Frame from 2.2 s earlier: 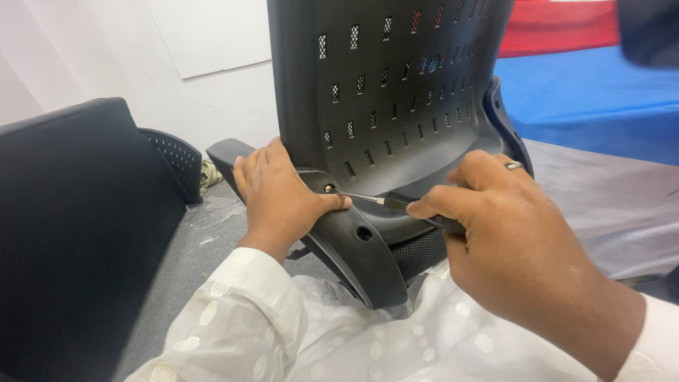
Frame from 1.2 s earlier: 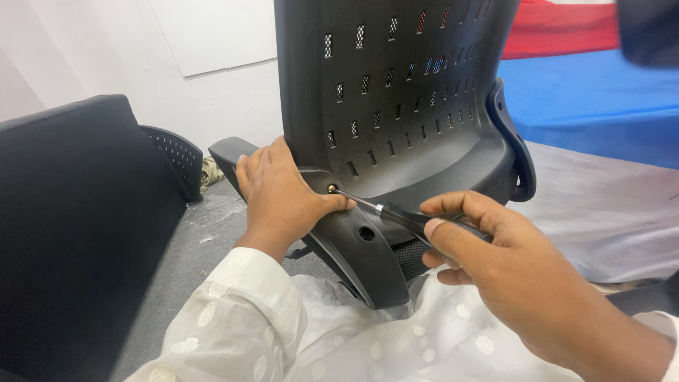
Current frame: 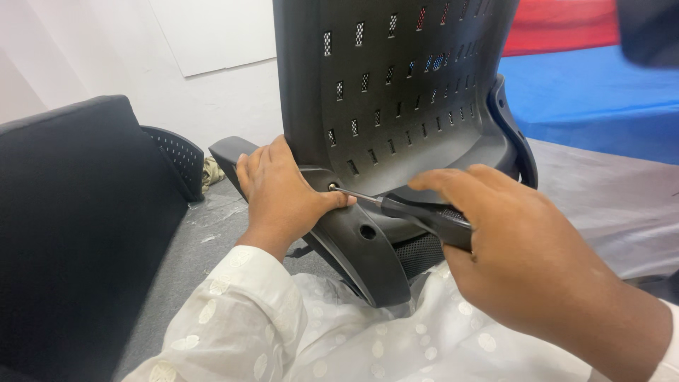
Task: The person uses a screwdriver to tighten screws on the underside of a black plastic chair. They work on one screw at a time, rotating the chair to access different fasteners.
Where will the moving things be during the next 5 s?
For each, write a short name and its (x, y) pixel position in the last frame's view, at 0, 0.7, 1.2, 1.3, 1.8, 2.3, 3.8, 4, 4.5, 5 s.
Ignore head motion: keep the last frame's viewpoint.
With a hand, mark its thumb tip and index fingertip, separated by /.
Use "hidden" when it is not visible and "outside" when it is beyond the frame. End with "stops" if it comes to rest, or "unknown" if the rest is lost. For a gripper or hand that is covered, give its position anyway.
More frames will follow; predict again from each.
right hand: (456, 241)/(424, 188) (436, 217)/(455, 233) (439, 247)/(427, 213) (441, 253)/(413, 233) (430, 229)/(425, 210) (432, 250)/(419, 222) (441, 213)/(447, 183) (436, 223)/(433, 211) (440, 249)/(425, 206) (445, 204)/(434, 216)

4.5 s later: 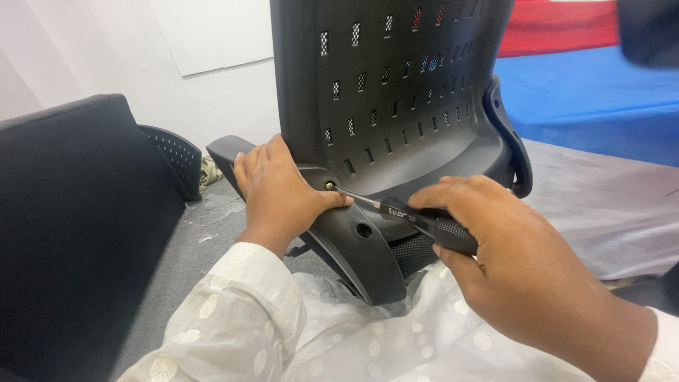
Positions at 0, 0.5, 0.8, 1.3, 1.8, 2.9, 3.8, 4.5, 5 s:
black-handled screwdriver: (408, 216) (413, 211) (411, 214) (416, 202) (412, 208) (413, 211) (413, 216) (413, 197) (411, 203)
right hand: (438, 245)/(423, 203) (443, 201)/(431, 213) (442, 238)/(438, 215) (442, 233)/(448, 195) (444, 235)/(441, 210) (442, 219)/(429, 216) (438, 220)/(429, 230) (434, 223)/(436, 193) (447, 238)/(458, 204)

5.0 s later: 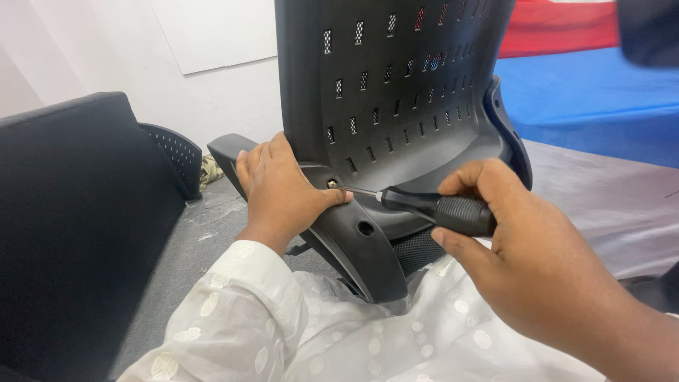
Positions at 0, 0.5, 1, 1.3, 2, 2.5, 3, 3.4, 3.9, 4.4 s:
black-handled screwdriver: (413, 203) (412, 211) (415, 213) (409, 217) (415, 211) (414, 223) (413, 218) (415, 221) (414, 226) (411, 219)
right hand: (448, 238)/(459, 204) (434, 227)/(445, 196) (449, 207)/(421, 218) (445, 253)/(420, 222) (449, 207)/(421, 223) (435, 254)/(422, 215) (457, 212)/(437, 238) (467, 219)/(446, 242) (456, 228)/(445, 260) (438, 214)/(431, 242)

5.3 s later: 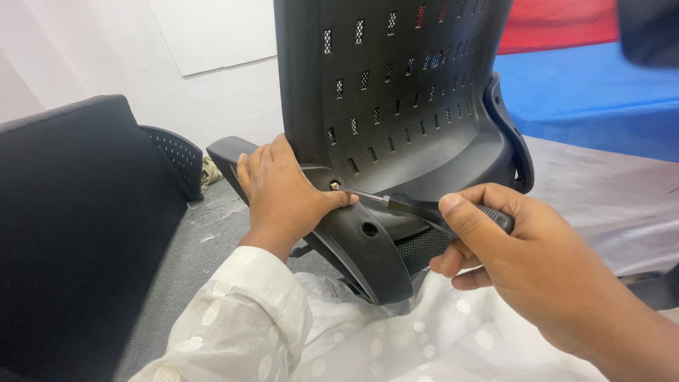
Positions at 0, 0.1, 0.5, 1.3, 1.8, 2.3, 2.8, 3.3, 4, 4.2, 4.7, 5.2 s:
right hand: (454, 206)/(441, 222) (444, 218)/(439, 216) (447, 258)/(449, 232) (448, 250)/(447, 229) (431, 248)/(434, 212) (434, 245)/(450, 224) (434, 232)/(440, 232) (429, 254)/(415, 209) (437, 222)/(437, 211) (445, 244)/(436, 216) (433, 217)/(442, 204) (435, 230)/(438, 209)

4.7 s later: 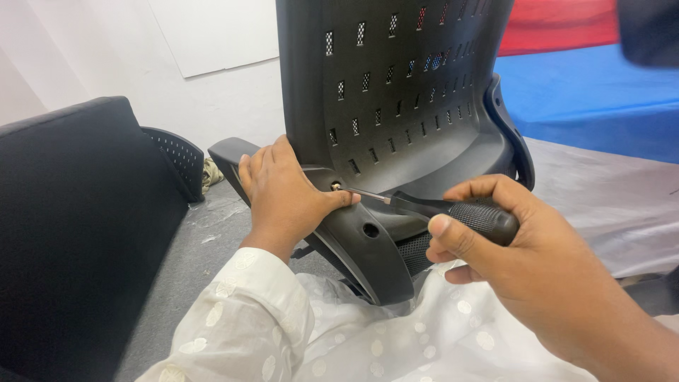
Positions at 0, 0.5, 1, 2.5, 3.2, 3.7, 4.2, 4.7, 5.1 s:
right hand: (432, 218)/(442, 206) (435, 231)/(438, 210) (446, 234)/(443, 218) (449, 234)/(459, 207) (446, 215)/(460, 214) (451, 212)/(461, 219) (457, 232)/(463, 202) (455, 242)/(471, 191) (444, 217)/(457, 196)

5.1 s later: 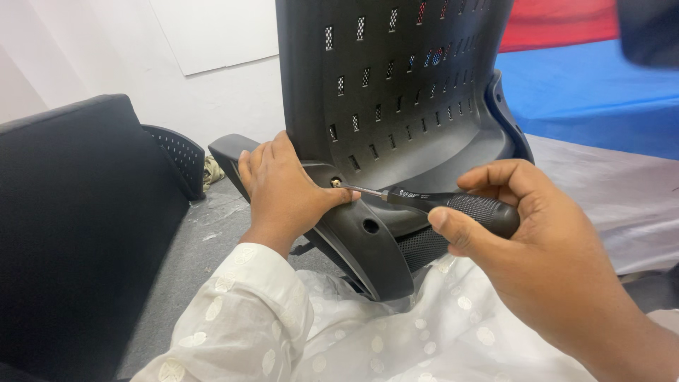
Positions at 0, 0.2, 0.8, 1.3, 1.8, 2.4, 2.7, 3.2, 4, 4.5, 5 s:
black-handled screwdriver: (421, 201) (419, 210) (417, 210) (422, 209) (418, 210) (422, 216) (417, 212) (416, 212) (419, 207) (413, 214) (422, 205)
right hand: (446, 212)/(460, 191) (442, 209)/(440, 222) (443, 240)/(453, 192) (435, 208)/(427, 208) (466, 244)/(448, 199) (448, 225)/(444, 220) (458, 218)/(437, 212) (446, 216)/(434, 214) (446, 194)/(439, 202) (454, 245)/(427, 209) (455, 200)/(458, 195)

